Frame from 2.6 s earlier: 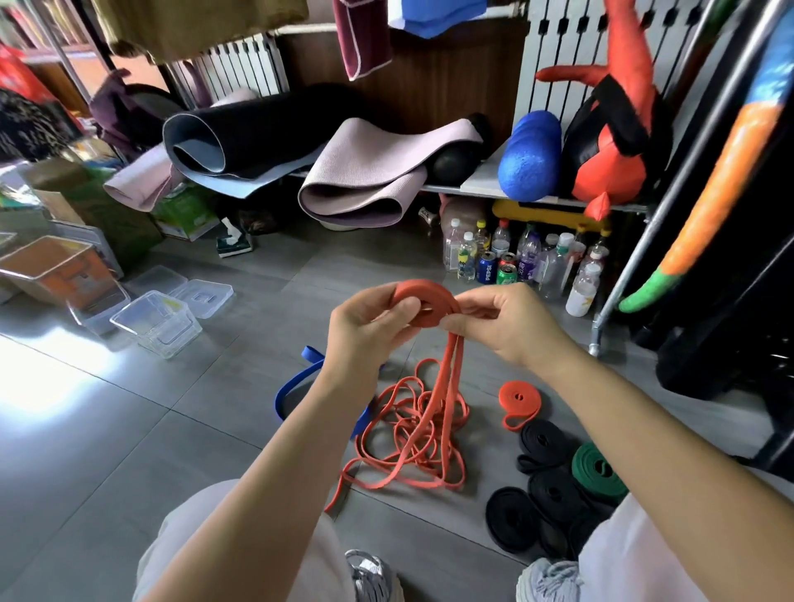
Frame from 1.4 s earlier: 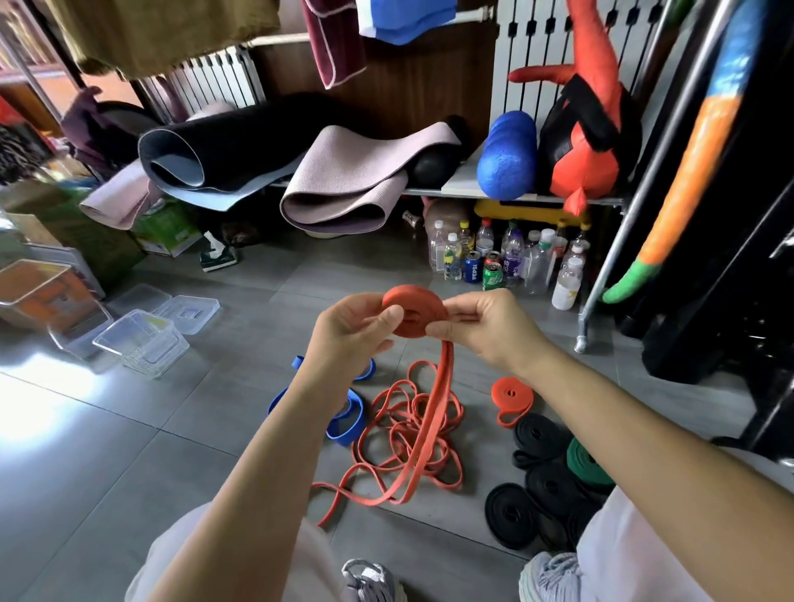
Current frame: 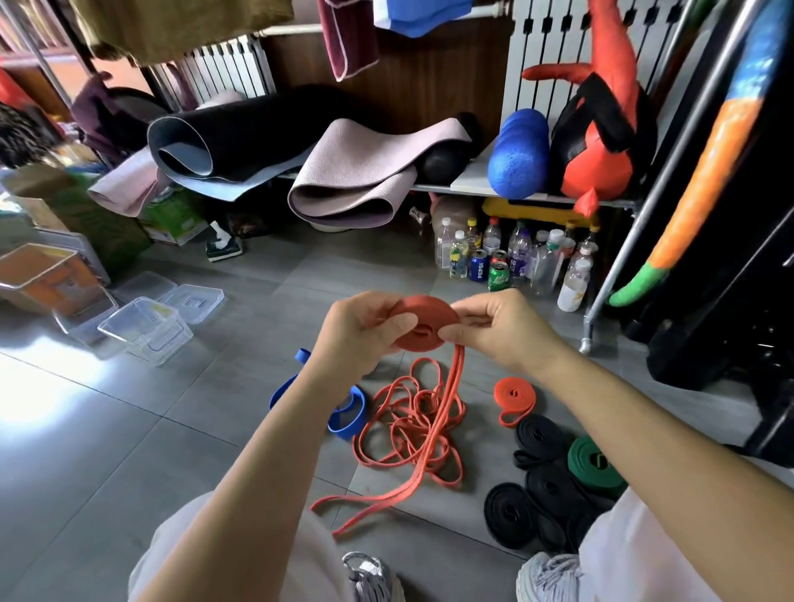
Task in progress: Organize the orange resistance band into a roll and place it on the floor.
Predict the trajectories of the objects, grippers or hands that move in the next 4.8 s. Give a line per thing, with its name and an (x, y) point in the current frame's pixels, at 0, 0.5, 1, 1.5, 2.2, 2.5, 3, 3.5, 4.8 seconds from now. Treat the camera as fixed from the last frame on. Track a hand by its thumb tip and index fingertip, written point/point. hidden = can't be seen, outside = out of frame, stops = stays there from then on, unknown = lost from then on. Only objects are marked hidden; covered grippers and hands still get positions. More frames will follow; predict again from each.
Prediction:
orange resistance band: (423, 323) (438, 334) (436, 296) (443, 336) (443, 325) (448, 337) (443, 303) (456, 321) (455, 329)
left hand: (412, 318)/(416, 305) (427, 333)/(434, 286) (418, 305)/(416, 280) (431, 322)/(437, 306) (418, 320)/(412, 275) (432, 323)/(450, 298) (424, 300)/(419, 275) (427, 313)/(451, 277) (439, 321)/(450, 289)
right hand: (439, 337)/(431, 316) (452, 335)/(444, 323) (457, 314)/(452, 288) (454, 334)/(445, 316) (463, 333)/(456, 316) (463, 338)/(452, 318) (466, 311)/(461, 282) (471, 315)/(469, 284) (478, 322)/(473, 286)

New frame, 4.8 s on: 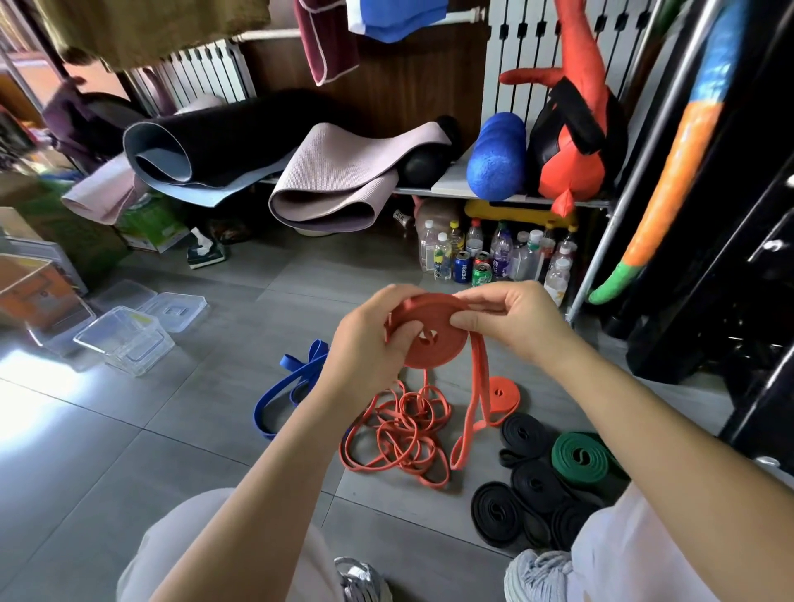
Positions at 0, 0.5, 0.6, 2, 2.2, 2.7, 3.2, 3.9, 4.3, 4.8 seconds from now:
orange resistance band: (429, 330) (428, 332) (432, 334) (431, 341) (418, 320) (439, 361) (432, 327) (356, 291) (331, 299) (418, 332)
left hand: (414, 323)/(424, 290) (413, 312)/(416, 302) (412, 316)/(414, 309) (407, 323)/(434, 293) (395, 304)/(412, 271) (424, 341)/(456, 306) (423, 316)/(420, 281) (340, 296)/(335, 241) (311, 302)/(311, 251) (390, 330)/(415, 291)
right hand: (451, 323)/(446, 287) (454, 328)/(444, 300) (452, 329)/(447, 308) (453, 336)/(448, 315) (456, 332)/(446, 302) (447, 344)/(439, 321) (462, 322)/(456, 290) (471, 391)/(465, 386) (469, 345)/(498, 354) (433, 353)/(438, 311)

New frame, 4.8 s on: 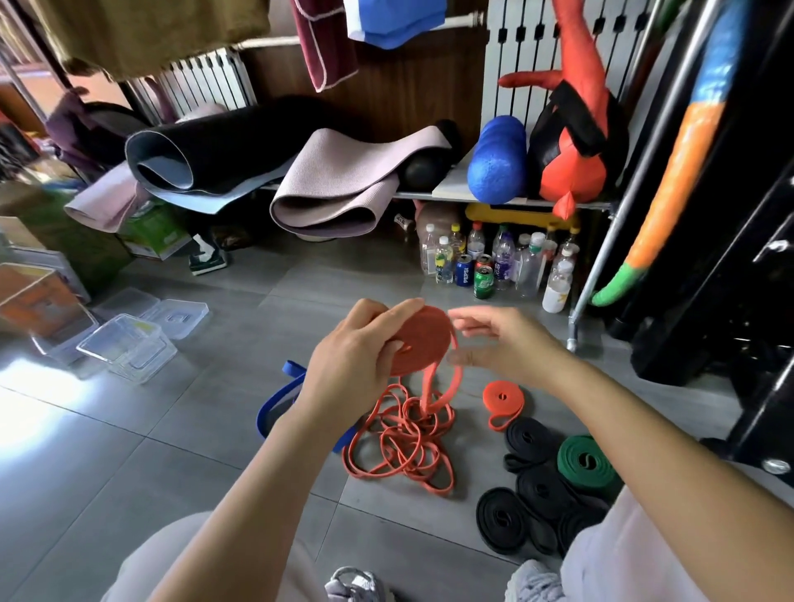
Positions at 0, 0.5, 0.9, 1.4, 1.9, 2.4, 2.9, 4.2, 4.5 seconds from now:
orange resistance band: (421, 340) (414, 348) (430, 371) (430, 322) (444, 367) (441, 360) (434, 348) (479, 394) (472, 429)
left hand: (393, 338)/(417, 298) (403, 338)/(407, 305) (414, 363)/(418, 347) (409, 331)/(405, 312) (428, 358)/(442, 312) (415, 343)/(441, 309) (405, 333)/(409, 292) (467, 385)/(465, 380) (461, 425)/(465, 421)
right hand: (436, 361)/(441, 317) (442, 340)/(435, 322) (448, 361)/(440, 339) (477, 325)/(472, 293) (461, 352)/(455, 337) (471, 343)/(459, 313) (476, 322)/(472, 314) (481, 398)/(501, 389) (475, 435)/(492, 427)

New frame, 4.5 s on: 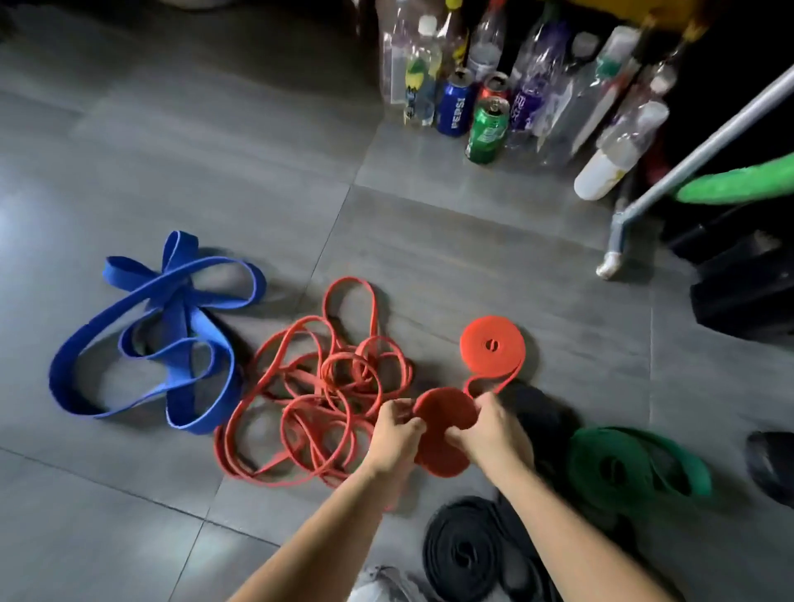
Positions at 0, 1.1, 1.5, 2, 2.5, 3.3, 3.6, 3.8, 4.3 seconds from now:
orange resistance band: (320, 395) (320, 395) (325, 404) (312, 401) outside hidden hidden hidden hidden
left hand: (425, 432)/(431, 418) (407, 425)/(416, 399) (353, 445)/(346, 427) (208, 322)/(229, 320) unknown
right hand: (444, 429)/(473, 410) (456, 446)/(475, 419) (367, 404)/(384, 368) (361, 327)/(375, 310) unknown

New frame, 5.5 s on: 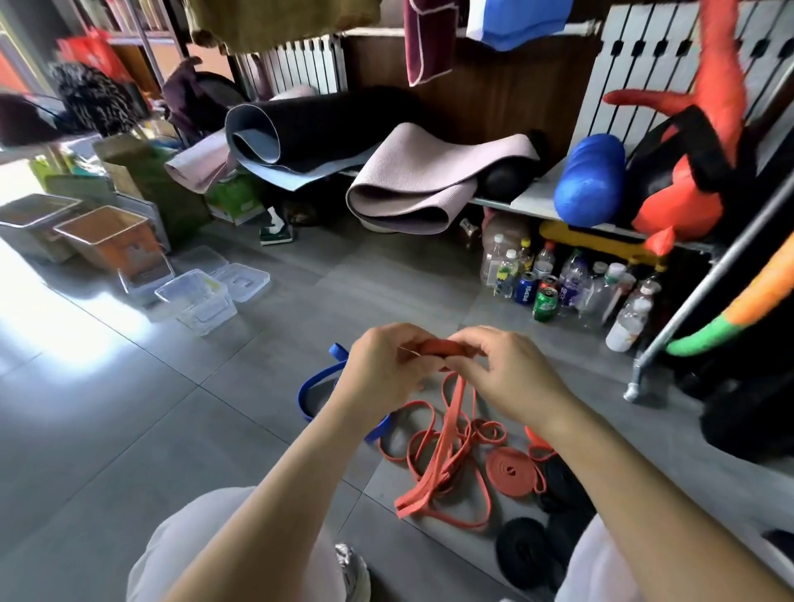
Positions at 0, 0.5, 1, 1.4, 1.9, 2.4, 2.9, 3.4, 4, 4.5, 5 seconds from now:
orange resistance band: (440, 350) (434, 348) (441, 360) (438, 369) (442, 330) (461, 344) (444, 334) (448, 360) (452, 359) (442, 344) (453, 329)
left hand: (440, 359)/(444, 351) (428, 354)/(431, 341) (431, 365)/(442, 347) (434, 369)/(437, 364) (432, 333)/(443, 323) (454, 354)/(452, 331) (435, 339)/(435, 324) (443, 359)/(444, 347) (444, 361)/(440, 320) (426, 346)/(431, 326) (439, 338)/(443, 325)
right hand: (441, 354)/(434, 343) (446, 348)/(445, 341) (445, 356)/(437, 351) (436, 365)/(432, 359) (447, 349)/(453, 330) (468, 352)/(461, 340) (453, 347)/(458, 334) (456, 360)/(446, 352) (458, 364)/(450, 354) (453, 357)/(457, 342) (458, 353)/(456, 330)

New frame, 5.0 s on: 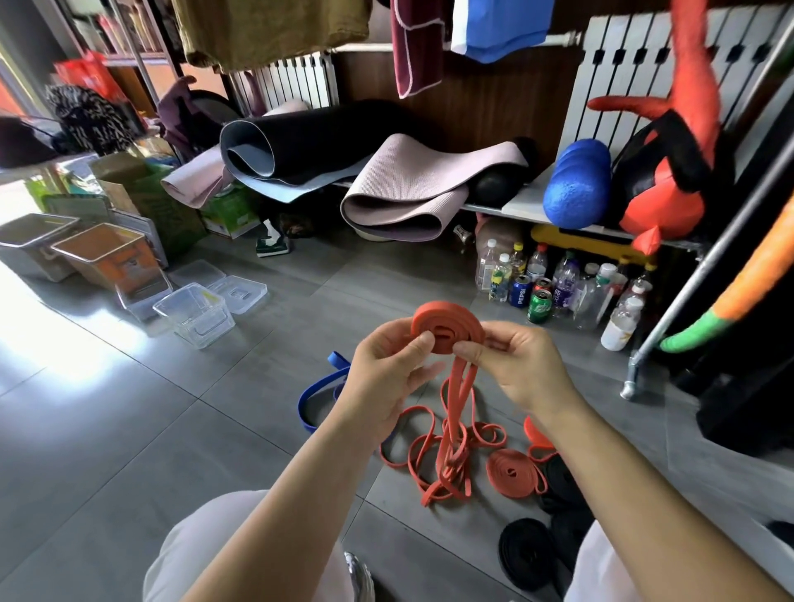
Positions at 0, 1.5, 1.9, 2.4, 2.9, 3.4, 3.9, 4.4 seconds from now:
orange resistance band: (445, 329) (440, 323) (428, 350) (412, 271) (381, 224) (432, 379) (447, 378) (453, 355)
left hand: (433, 338)/(436, 326) (430, 323)/(427, 313) (422, 348)/(432, 331) (406, 277)/(404, 256) (372, 222)/(372, 201) (423, 374)/(433, 362) (443, 375)/(443, 364) (443, 351)/(447, 338)
right hand: (451, 351)/(449, 330) (451, 338)/(452, 316) (433, 354)/(427, 336) (453, 343)/(454, 342) (478, 232)/(484, 233) (447, 389)/(443, 376) (462, 384)/(457, 366) (464, 364)/(462, 346)

